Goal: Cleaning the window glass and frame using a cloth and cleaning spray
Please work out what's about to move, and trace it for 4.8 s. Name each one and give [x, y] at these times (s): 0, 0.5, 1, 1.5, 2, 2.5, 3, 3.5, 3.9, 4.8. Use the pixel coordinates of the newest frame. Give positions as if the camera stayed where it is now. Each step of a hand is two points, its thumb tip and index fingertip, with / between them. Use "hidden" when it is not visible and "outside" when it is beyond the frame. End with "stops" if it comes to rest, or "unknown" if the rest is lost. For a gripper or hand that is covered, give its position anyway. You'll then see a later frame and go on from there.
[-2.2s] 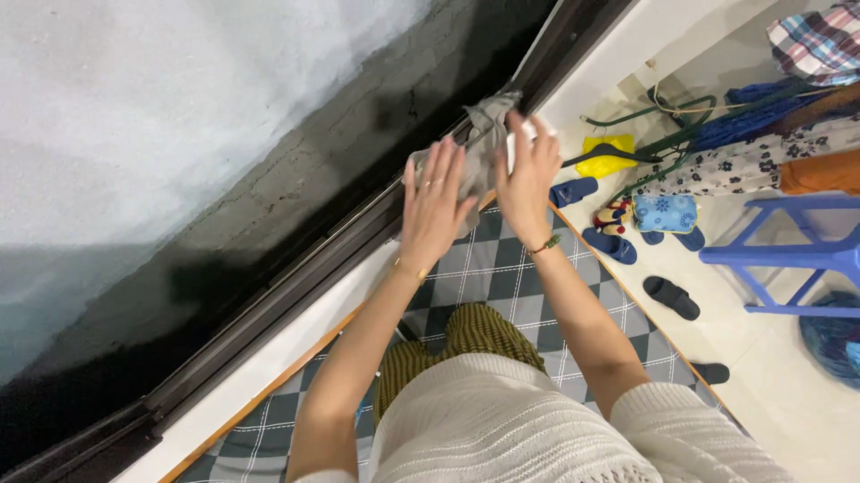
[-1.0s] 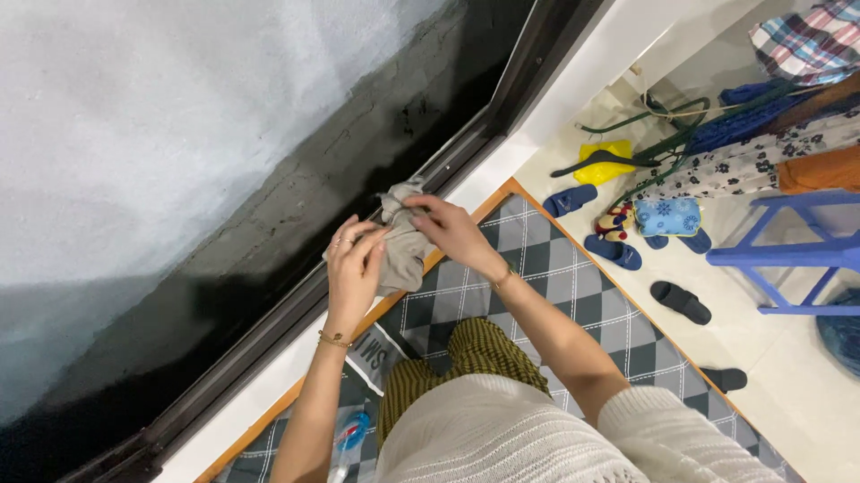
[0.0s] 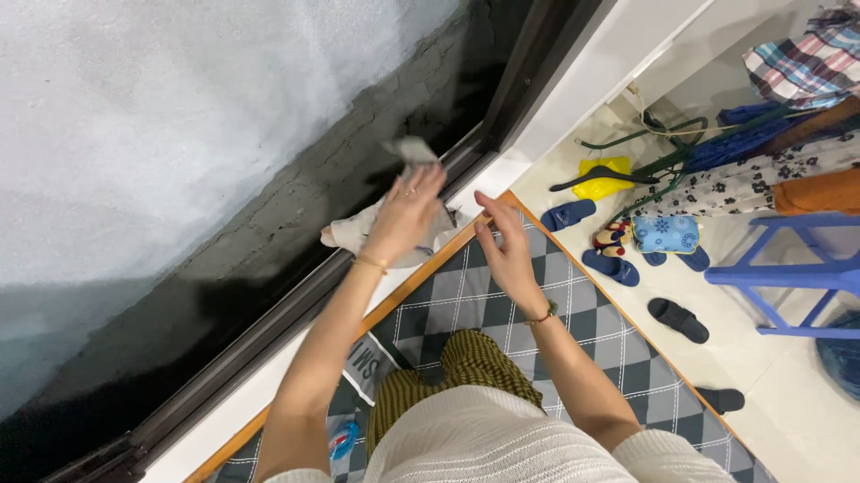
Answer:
grey cleaning cloth: [390, 217] [426, 197] [420, 183] [402, 208] [258, 336] [180, 409] [272, 318] [284, 310] [210, 368] [431, 178]
left hand: [439, 188]/[444, 157] [472, 148]/[466, 119] [478, 143]/[468, 118] [431, 187]/[422, 165] [285, 324]/[272, 305] [204, 396]/[194, 385] [331, 276]/[333, 272] [313, 300]/[299, 286] [275, 336]/[267, 322] [472, 146]/[464, 138]
right hand: [480, 223]/[479, 193] [496, 243]/[484, 219] [490, 250]/[474, 231] [473, 268]/[453, 252] [402, 289]/[376, 280] [380, 302]/[351, 296] [385, 304]/[358, 298] [380, 313]/[354, 309] [368, 329]/[355, 316] [571, 196]/[551, 188]

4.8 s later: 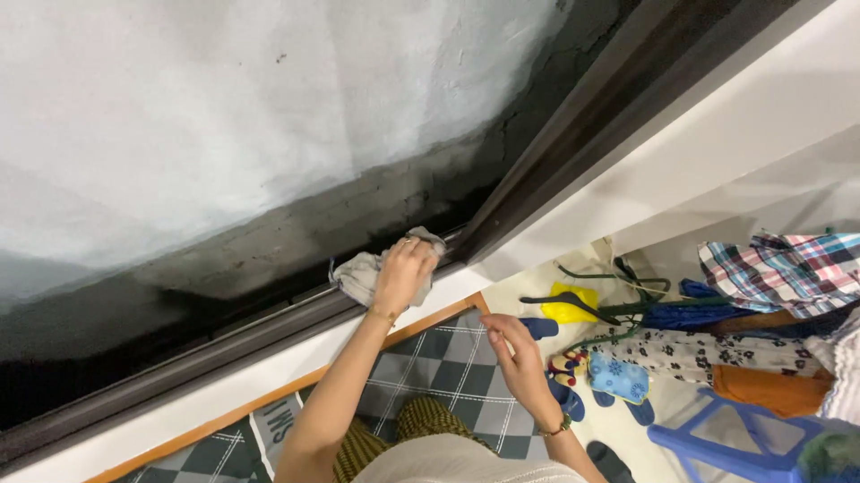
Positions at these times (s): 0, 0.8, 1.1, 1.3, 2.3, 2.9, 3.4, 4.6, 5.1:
grey cleaning cloth: [384, 271] [584, 16] outside outside outside outside [499, 192] outside outside
left hand: [429, 256]/[425, 246] [610, 85]/[591, 63] unknown
right hand: [491, 334]/[478, 320] [485, 301]/[477, 280] [478, 296]/[471, 276] [485, 300]/[478, 280] [517, 307]/[513, 282] [513, 305]/[511, 279] [497, 294]/[531, 242] [648, 205]/[819, 61] unknown

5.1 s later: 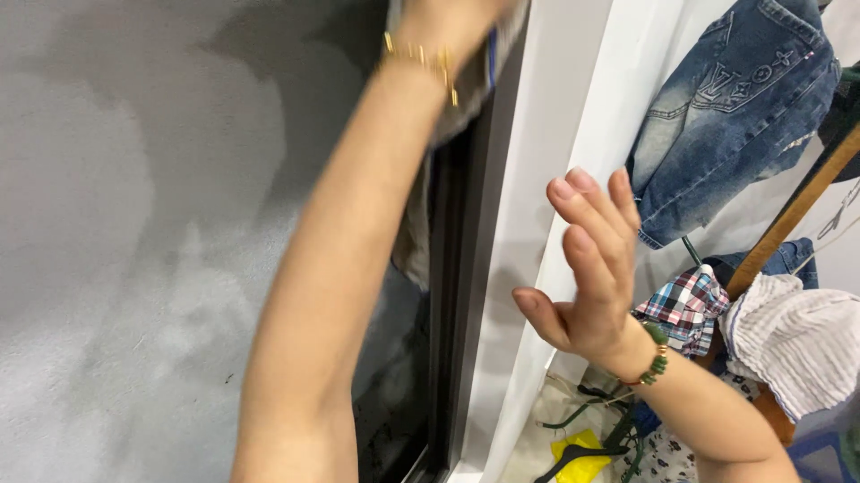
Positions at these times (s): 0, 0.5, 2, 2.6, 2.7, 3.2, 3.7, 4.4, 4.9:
grey cleaning cloth: [448, 207] [450, 215] [435, 288] [423, 449] [416, 460] outside outside outside outside
right hand: [525, 300]/[572, 238] [554, 339]/[583, 317] [484, 444]/[485, 414] [502, 480]/[504, 445] outside/[502, 456] outside outside outside outside

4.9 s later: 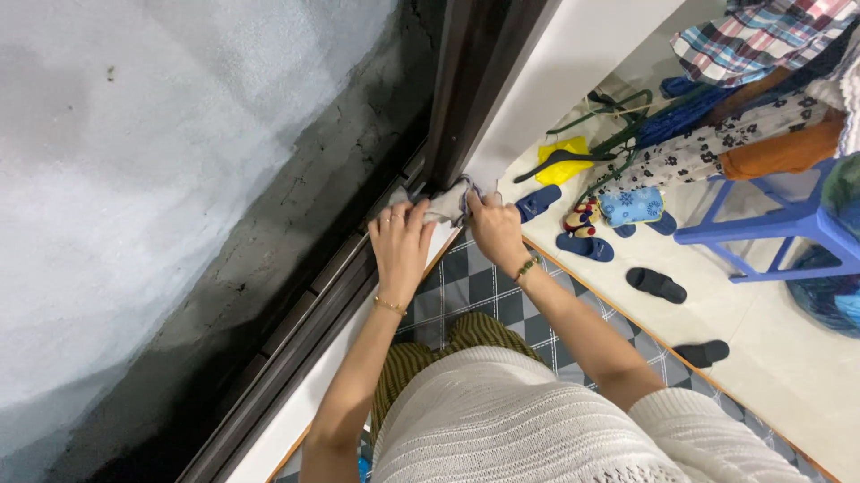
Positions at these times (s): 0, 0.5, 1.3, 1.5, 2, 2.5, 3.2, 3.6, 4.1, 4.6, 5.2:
grey cleaning cloth: [437, 207] [420, 275] [376, 287] [374, 265] [375, 261] [374, 263] [370, 265] [383, 259] [376, 250] [412, 243] [411, 231]
left hand: [433, 223]/[426, 205] [389, 275]/[396, 258] [389, 233]/[388, 214] [432, 215]/[419, 198] [435, 216]/[417, 202] [442, 195]/[429, 190] [408, 220]/[409, 199] [445, 181]/[449, 183] [455, 166]/[457, 160] [459, 190]/[458, 191] [431, 254]/[418, 222]
right hand: [474, 213]/[467, 193] [467, 256]/[447, 252] [430, 266]/[421, 238] [456, 266]/[449, 241] [440, 267]/[428, 243] [440, 268]/[429, 244] [421, 265]/[418, 245] [444, 264]/[441, 238] [445, 271]/[441, 247] [442, 268]/[439, 238] [456, 213]/[448, 207]

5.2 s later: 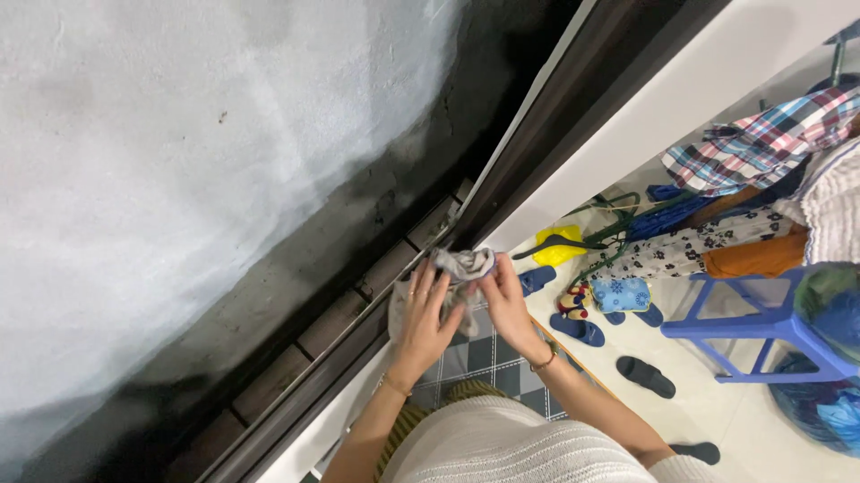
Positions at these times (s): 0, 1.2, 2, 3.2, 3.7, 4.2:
grey cleaning cloth: [443, 282] outside hidden hidden hidden hidden
left hand: [460, 304]/[452, 274] outside unknown
right hand: [484, 271]/[478, 265] [616, 55]/outside outside unknown

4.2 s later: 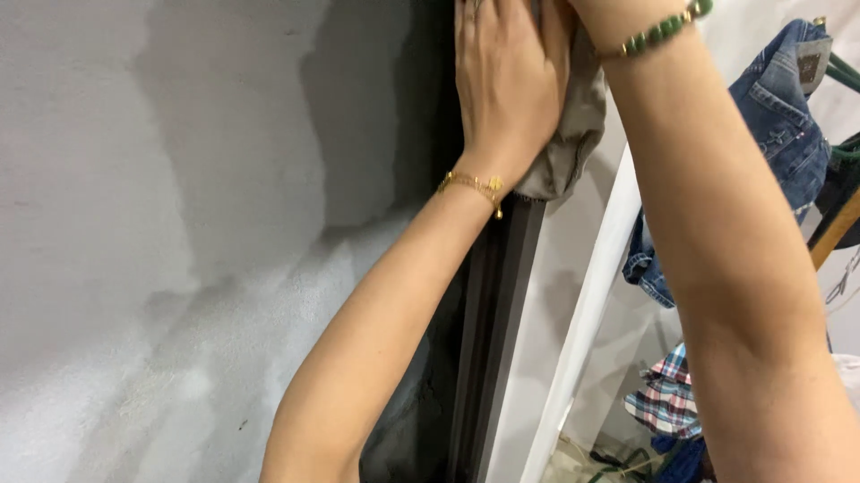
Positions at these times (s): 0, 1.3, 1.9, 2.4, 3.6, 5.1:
grey cleaning cloth: [571, 134] [491, 224] [480, 372] [507, 426] [488, 433] [447, 322]
left hand: [542, 6]/outside [517, 329]/[464, 276] [493, 407]/[460, 373] [514, 347]/[474, 306] [489, 465]/[467, 423] [542, 312]/[542, 295]
right hand: [526, 24]/[531, 32] [473, 247]/[464, 203] [450, 401]/[442, 371] unknown

